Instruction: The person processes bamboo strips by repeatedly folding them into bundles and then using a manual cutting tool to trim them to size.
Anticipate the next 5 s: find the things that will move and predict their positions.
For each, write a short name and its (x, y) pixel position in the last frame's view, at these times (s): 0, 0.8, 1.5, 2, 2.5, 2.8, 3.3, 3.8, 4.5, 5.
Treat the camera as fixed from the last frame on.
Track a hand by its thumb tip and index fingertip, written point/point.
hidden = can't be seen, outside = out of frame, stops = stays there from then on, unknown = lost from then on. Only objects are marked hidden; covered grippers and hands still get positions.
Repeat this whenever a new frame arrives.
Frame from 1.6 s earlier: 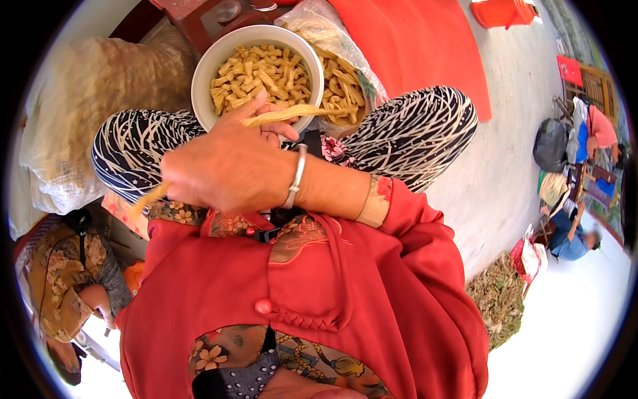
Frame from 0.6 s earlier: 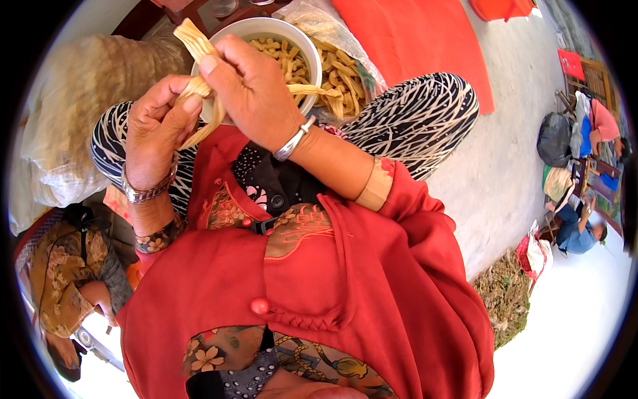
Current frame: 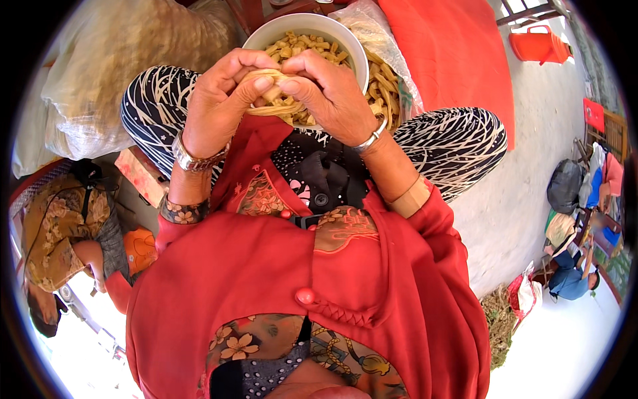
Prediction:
long yellow bamboo strip: (269, 90) (281, 98) (308, 99) (301, 96) (261, 74) (274, 39) outside outside (316, 86) (307, 78)
left hand: (267, 80)/(275, 68) (278, 80)/(300, 72) (252, 74)/(290, 80) (282, 75)/(285, 83) (226, 55)/(231, 52) (240, 28)/(247, 25) outside outside (303, 69)/(319, 75) (298, 72)/(303, 85)
right hand: (283, 81)/(289, 78) (297, 67)/(314, 63) (354, 78)/(355, 96) (321, 98)/(331, 97) (289, 90)/(306, 103) (302, 49)/(310, 65) outside outside (270, 122)/(281, 126) (312, 56)/(311, 60)

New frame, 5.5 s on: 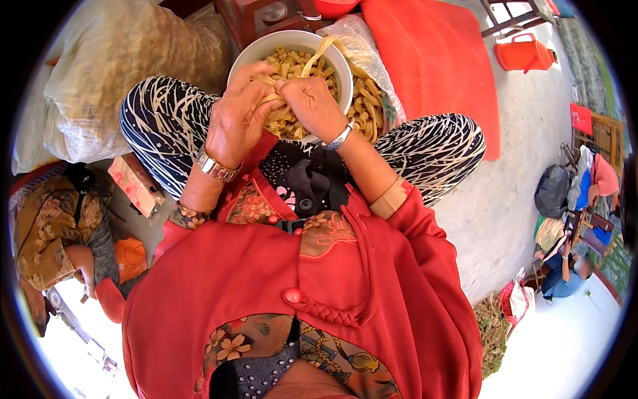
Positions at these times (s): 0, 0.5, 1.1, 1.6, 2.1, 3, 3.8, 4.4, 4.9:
long yellow bamboo strip: (284, 88) (282, 96) (294, 96) (285, 102) (295, 97) outside (320, 23) (302, 89) (292, 116)
left hand: (273, 99)/(274, 89) (267, 86)/(280, 69) (291, 91)/(302, 75) (262, 76)/(299, 79) (273, 77)/(295, 86) outside (287, 51)/(289, 58) (293, 86)/(302, 94) (284, 107)/(293, 116)
right hand: (282, 84)/(285, 104) (293, 84)/(289, 97) (301, 80)/(292, 96) (308, 88)/(312, 89) (308, 101)/(318, 101) outside (331, 36)/(334, 42) (305, 101)/(298, 114) (298, 95)/(297, 92)

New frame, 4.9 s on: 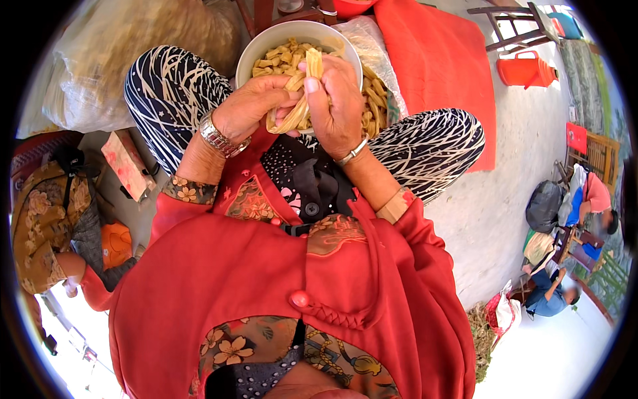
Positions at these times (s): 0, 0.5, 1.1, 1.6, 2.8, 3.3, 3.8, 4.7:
long yellow bamboo strip: (303, 100) (284, 102) (273, 98) (293, 98) (286, 101) (286, 95) (281, 59) outside
left hand: (296, 90)/(304, 101) (277, 100)/(282, 85) (265, 78)/(278, 70) (280, 81)/(296, 69) (242, 64)/(277, 68) (276, 77)/(289, 83) (255, 41)/(263, 42) outside
right hand: (313, 79)/(311, 76) (295, 85)/(291, 104) (290, 93)/(286, 97) (309, 81)/(291, 91) (312, 114)/(320, 122) (299, 111)/(302, 116) (309, 68)/(322, 77) outside/(362, 5)

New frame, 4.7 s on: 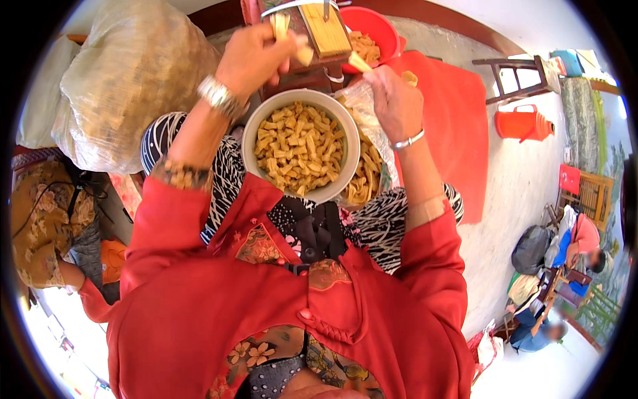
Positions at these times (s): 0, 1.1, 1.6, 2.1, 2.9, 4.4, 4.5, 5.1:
long yellow bamboo strip: (362, 64) (315, 166) (302, 163) (314, 165) (311, 175) (303, 184) (302, 184) (317, 185)
left hand: (304, 44)/(295, 54) (301, 150)/(298, 168) (305, 165)/(303, 157) (303, 155)/(319, 138) (306, 148)/(329, 152) (278, 160)/(281, 166) (278, 161)/(281, 166) (248, 149)/(288, 175)
right hand: (365, 76)/(373, 83) (324, 150)/(315, 151) (314, 150)/(306, 165) (328, 158)/(320, 163) (340, 165)/(331, 149) (327, 200)/(335, 195) (327, 201)/(336, 195) (347, 187)/(355, 178)

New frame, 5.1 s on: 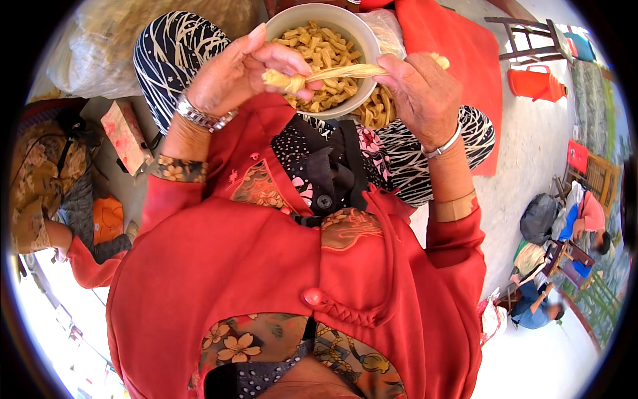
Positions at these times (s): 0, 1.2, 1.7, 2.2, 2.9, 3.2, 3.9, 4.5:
long yellow bamboo strip: (341, 72) (354, 70) (327, 68) (322, 70) (317, 78) (309, 85) (312, 79) (311, 92)
left hand: (263, 29)/(307, 63) (349, 73)/(353, 79) (329, 55)/(328, 49) (320, 68)/(323, 63) (316, 85)/(318, 73) (310, 90)/(312, 78) (316, 86)/(317, 70) (316, 91)/(322, 83)
right hand: (374, 80)/(384, 66) (344, 74)/(336, 58) (334, 76)/(338, 80) (326, 82)/(335, 75) (318, 89)/(330, 78) (311, 91)/(316, 84) (318, 90)/(321, 82) (326, 83)/(314, 85)

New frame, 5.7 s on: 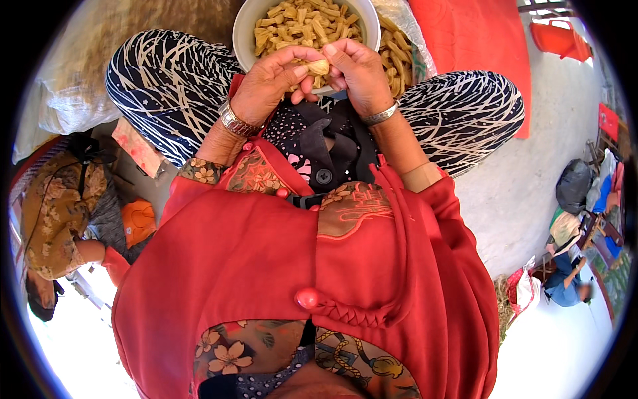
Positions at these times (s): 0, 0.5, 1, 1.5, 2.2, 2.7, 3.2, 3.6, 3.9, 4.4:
long yellow bamboo strip: (318, 68) (331, 60) (326, 58) (328, 67) (322, 64) outside hidden outside hidden hidden
left hand: (306, 68)/(323, 58) (307, 69)/(319, 38) (304, 58)/(315, 37) (303, 64)/(314, 41) (292, 64)/(298, 56) outside unknown
right hand: (329, 47)/(328, 58) (357, 34)/(346, 44) (314, 55)/(314, 65) (335, 60)/(332, 60) (325, 62)/(330, 60) outside unknown

